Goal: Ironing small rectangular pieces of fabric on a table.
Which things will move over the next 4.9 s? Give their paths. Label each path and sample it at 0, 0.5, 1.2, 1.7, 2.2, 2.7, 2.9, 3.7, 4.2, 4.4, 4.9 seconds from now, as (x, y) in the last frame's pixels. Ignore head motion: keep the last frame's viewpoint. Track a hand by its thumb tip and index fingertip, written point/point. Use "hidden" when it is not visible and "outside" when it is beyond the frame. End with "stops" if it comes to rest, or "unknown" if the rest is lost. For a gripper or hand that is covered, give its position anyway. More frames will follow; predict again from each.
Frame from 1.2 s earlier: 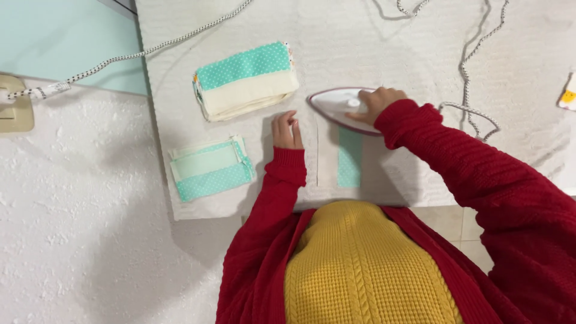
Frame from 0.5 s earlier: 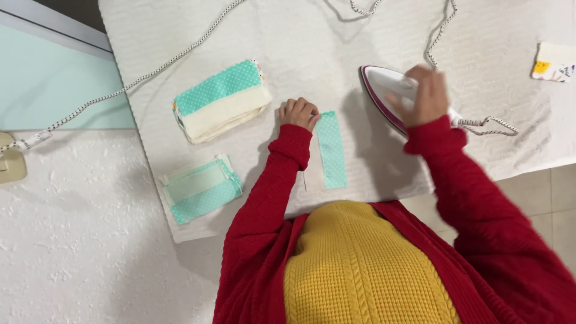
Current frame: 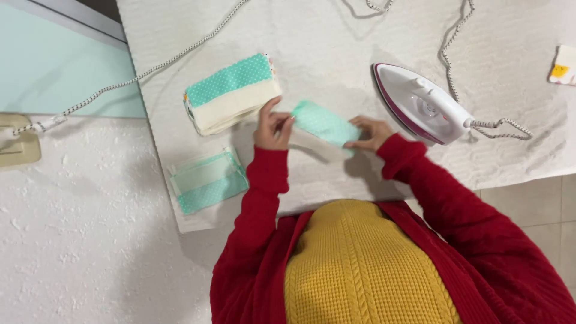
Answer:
white and magenta iron: (423, 103) (423, 103) (423, 103) (423, 103) (423, 103) (423, 103) (423, 103) (419, 97) (378, 114) stops
teal dotted and cream fabric piece: (322, 131) (316, 159) (303, 168) (302, 172) (297, 171) (298, 166) stops
left hand: (295, 122)/(282, 102) (328, 192)/(317, 168) (314, 137)/(304, 125) (311, 132)/(311, 125) (307, 133)/(308, 130) (302, 135)/(307, 126) (300, 136)/(305, 125) (324, 136)/(320, 117) (330, 138)/(326, 119) (326, 139)/(322, 123) (316, 134)/(312, 124)
right hand: (347, 146)/(345, 125) (327, 134)/(322, 105) (331, 126)/(328, 113) (332, 123)/(329, 117) (333, 123)/(330, 121) (333, 121)/(329, 119) (334, 120)/(327, 117) (408, 96)/(432, 76) (369, 124)/(386, 104) (371, 125)/(388, 105) (370, 129)/(385, 108)

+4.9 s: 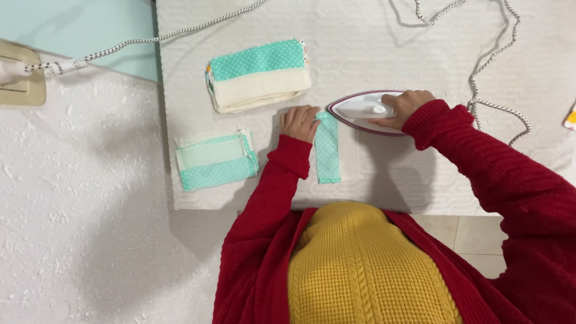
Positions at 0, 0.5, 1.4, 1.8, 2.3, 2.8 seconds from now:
white and magenta iron: (382, 112) (379, 110) (375, 103) (397, 106) (413, 113) (369, 115)
left hand: (317, 121)/(316, 110) (313, 113)/(316, 109) (298, 120)/(301, 109) (297, 118)/(299, 107) (301, 119)/(306, 109) (334, 138)/(324, 112)
right hand: (372, 123)/(386, 105) (367, 122)/(384, 106) (358, 111)/(380, 98) (380, 108)/(400, 97) (406, 107)/(422, 103) (360, 101)/(378, 106)

